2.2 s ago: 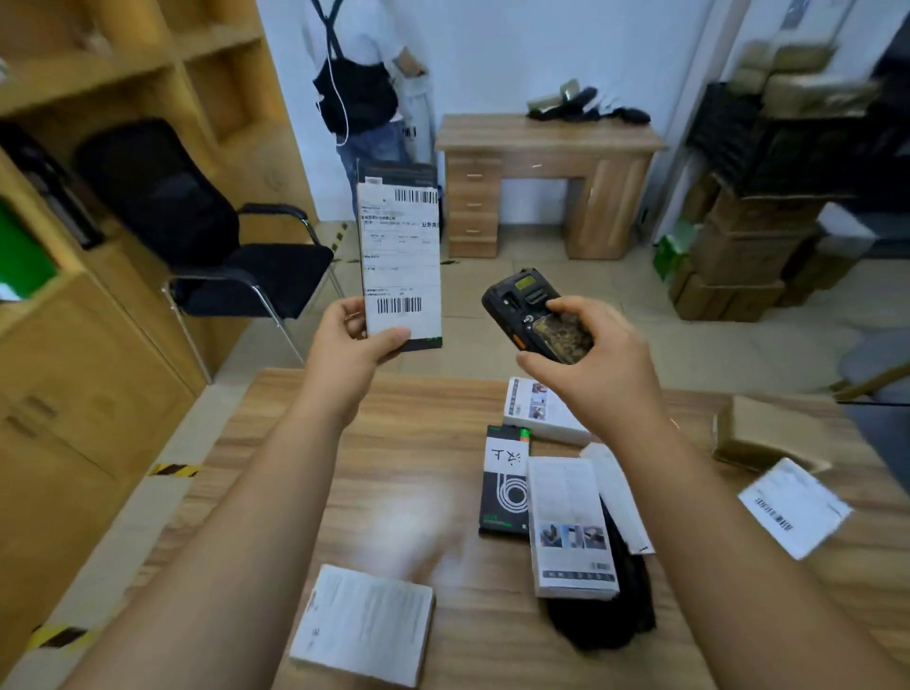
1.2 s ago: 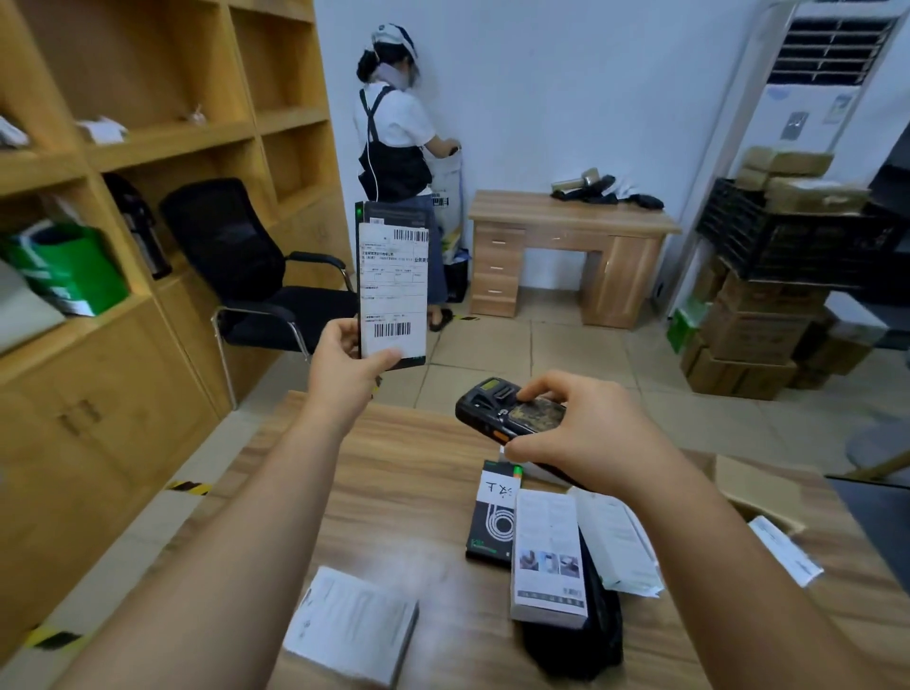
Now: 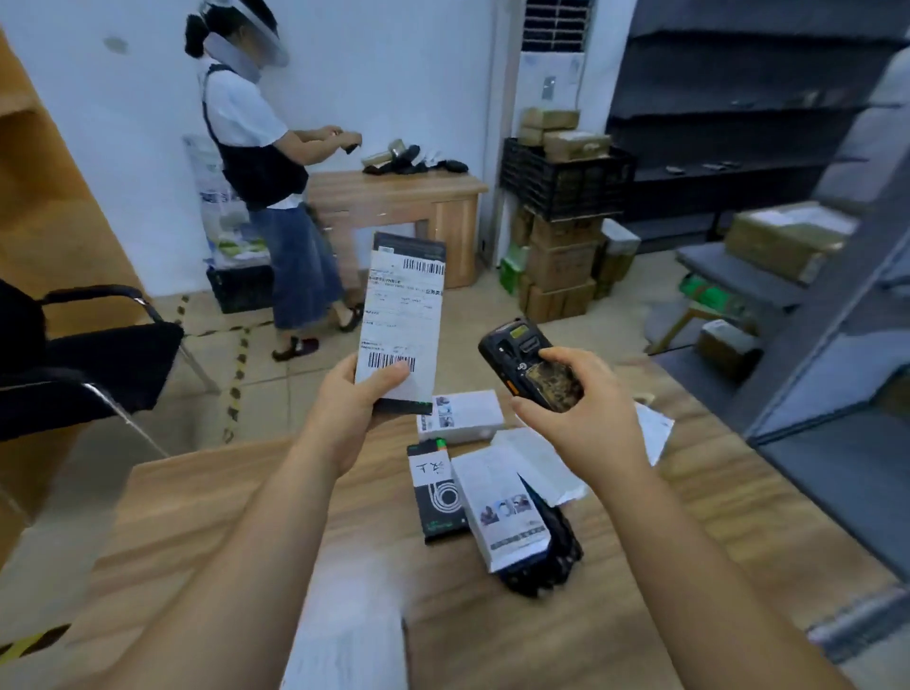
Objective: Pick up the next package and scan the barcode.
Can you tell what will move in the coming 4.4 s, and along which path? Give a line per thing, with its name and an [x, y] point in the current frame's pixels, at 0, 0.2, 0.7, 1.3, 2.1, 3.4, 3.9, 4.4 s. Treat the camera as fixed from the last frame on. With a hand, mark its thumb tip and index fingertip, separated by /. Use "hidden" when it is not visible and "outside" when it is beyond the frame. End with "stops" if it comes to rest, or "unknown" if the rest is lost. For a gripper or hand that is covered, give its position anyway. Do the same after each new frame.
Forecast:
black handheld barcode scanner: [529, 367] [696, 420] outside outside outside outside outside outside
flat black box with white label: [401, 323] [541, 345] outside outside outside outside outside outside
left hand: [405, 368]/[403, 351] [534, 391]/[529, 374] outside outside outside outside outside outside
right hand: [514, 400]/[538, 350] [667, 457]/[709, 407] outside outside outside outside outside outside

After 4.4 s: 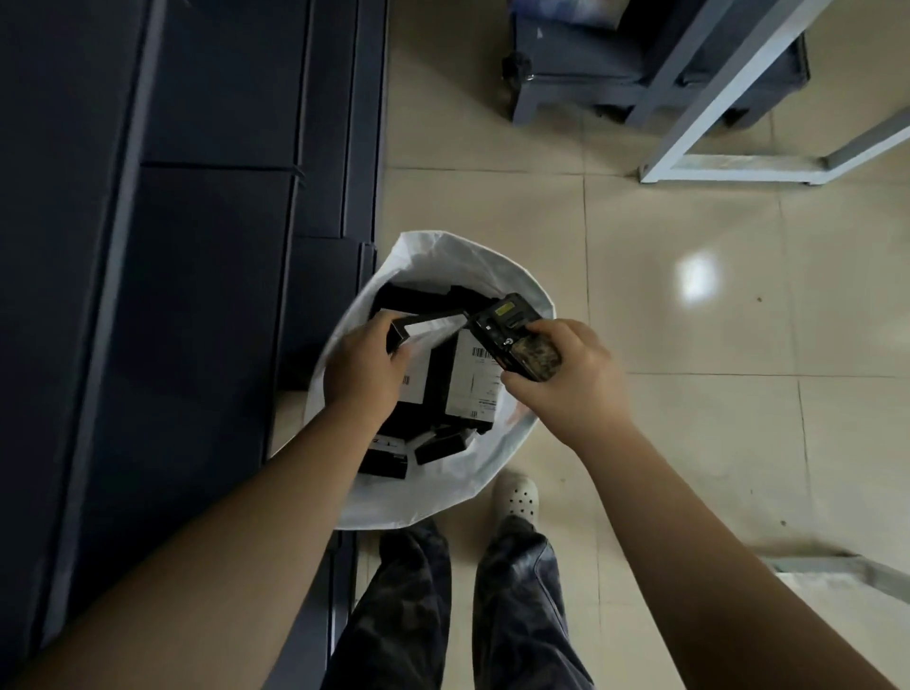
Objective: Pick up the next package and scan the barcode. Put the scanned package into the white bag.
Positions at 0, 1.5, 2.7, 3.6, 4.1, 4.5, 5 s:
black handheld barcode scanner: [513, 337] [529, 324] [589, 267] hidden hidden hidden hidden
flat black box with white label: [429, 327] [449, 289] [487, 356] hidden hidden hidden hidden
left hand: [410, 340]/[401, 317] [434, 284]/[424, 271] [400, 346]/[384, 281] unknown
right hand: [506, 378]/[526, 327] [516, 359]/[534, 314] [570, 353]/[609, 243] unknown

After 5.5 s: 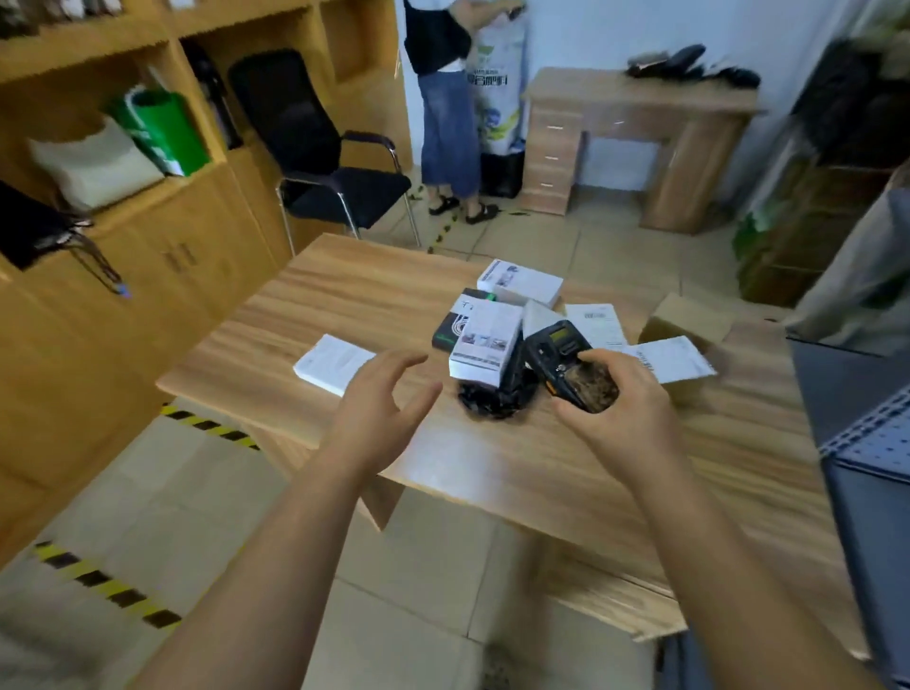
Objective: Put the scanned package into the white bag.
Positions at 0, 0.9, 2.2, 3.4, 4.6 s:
black handheld barcode scanner: [569, 367] [556, 325] [550, 306] [531, 180] [510, 168]
white box with red-marked label: [486, 341] [488, 330] [465, 289] [465, 98] [432, 151]
left hand: [437, 382]/[428, 355] [507, 356]/[486, 331] [461, 298]/[448, 289] [446, 139]/[430, 111] [420, 156]/[425, 163]
right hand: [553, 400]/[577, 354] [539, 341]/[567, 321] [540, 325]/[558, 299] [523, 204]/[540, 170] [492, 198]/[520, 160]

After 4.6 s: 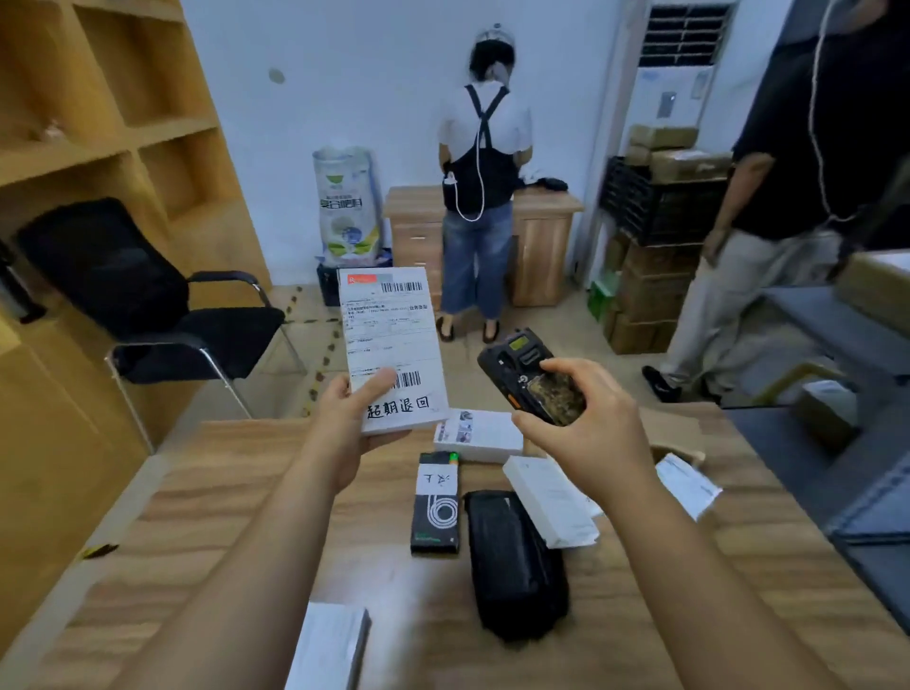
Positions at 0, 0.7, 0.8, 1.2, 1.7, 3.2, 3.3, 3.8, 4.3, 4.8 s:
black handheld barcode scanner: [530, 377] hidden hidden hidden hidden hidden hidden outside outside outside
white box with red-marked label: [392, 349] outside outside hidden hidden outside outside outside outside outside
left hand: [398, 374]/[391, 368] outside unknown

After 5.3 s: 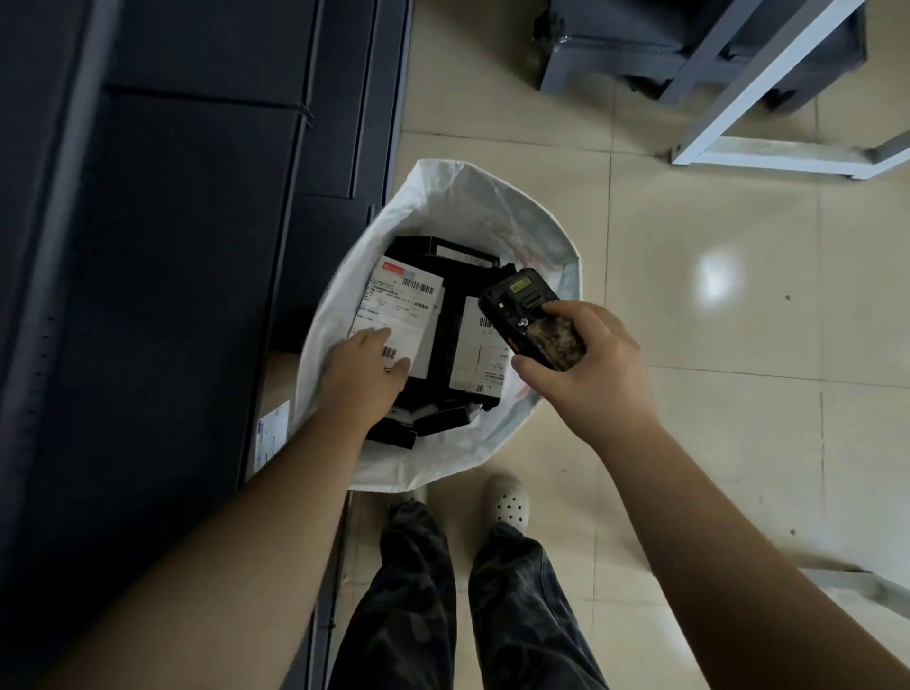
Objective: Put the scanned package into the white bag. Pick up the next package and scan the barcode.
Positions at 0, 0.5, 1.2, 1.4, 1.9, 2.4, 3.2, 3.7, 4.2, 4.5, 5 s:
black handheld barcode scanner: [530, 322] outside hidden hidden hidden hidden hidden hidden hidden hidden hidden
left hand: [405, 355]/[385, 325] [229, 121]/outside unknown
right hand: [518, 361]/[542, 309] [646, 135]/outside unknown

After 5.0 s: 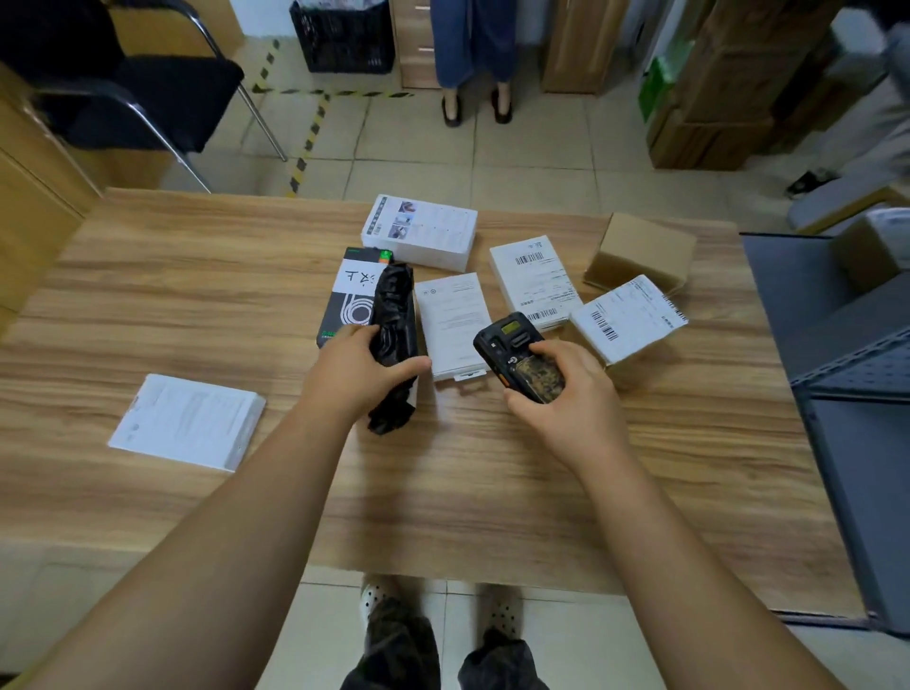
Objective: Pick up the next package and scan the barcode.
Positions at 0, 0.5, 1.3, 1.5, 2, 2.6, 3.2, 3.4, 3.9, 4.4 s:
black handheld barcode scanner: [519, 359] [519, 373] [440, 220] [393, 227] [417, 259] [381, 179] [409, 252] [600, 418] hidden hidden
black plastic mailer package: [394, 346] [373, 349] [255, 109] [188, 22] outside [130, 145] [230, 182] [386, 259] hidden hidden
left hand: [430, 354]/[389, 340] [379, 372]/[362, 320] [247, 174]/[167, 92] [182, 95]/outside [167, 69]/outside [117, 165]/[86, 129] [225, 213]/[212, 172] [379, 300]/[380, 244] unknown
right hand: [509, 394]/[531, 344] [510, 407]/[530, 358] [439, 288]/[457, 185] [395, 295]/[412, 194] [420, 331]/[434, 223] [379, 268]/[391, 138] [372, 319]/[434, 221] [517, 468]/[643, 402] unknown

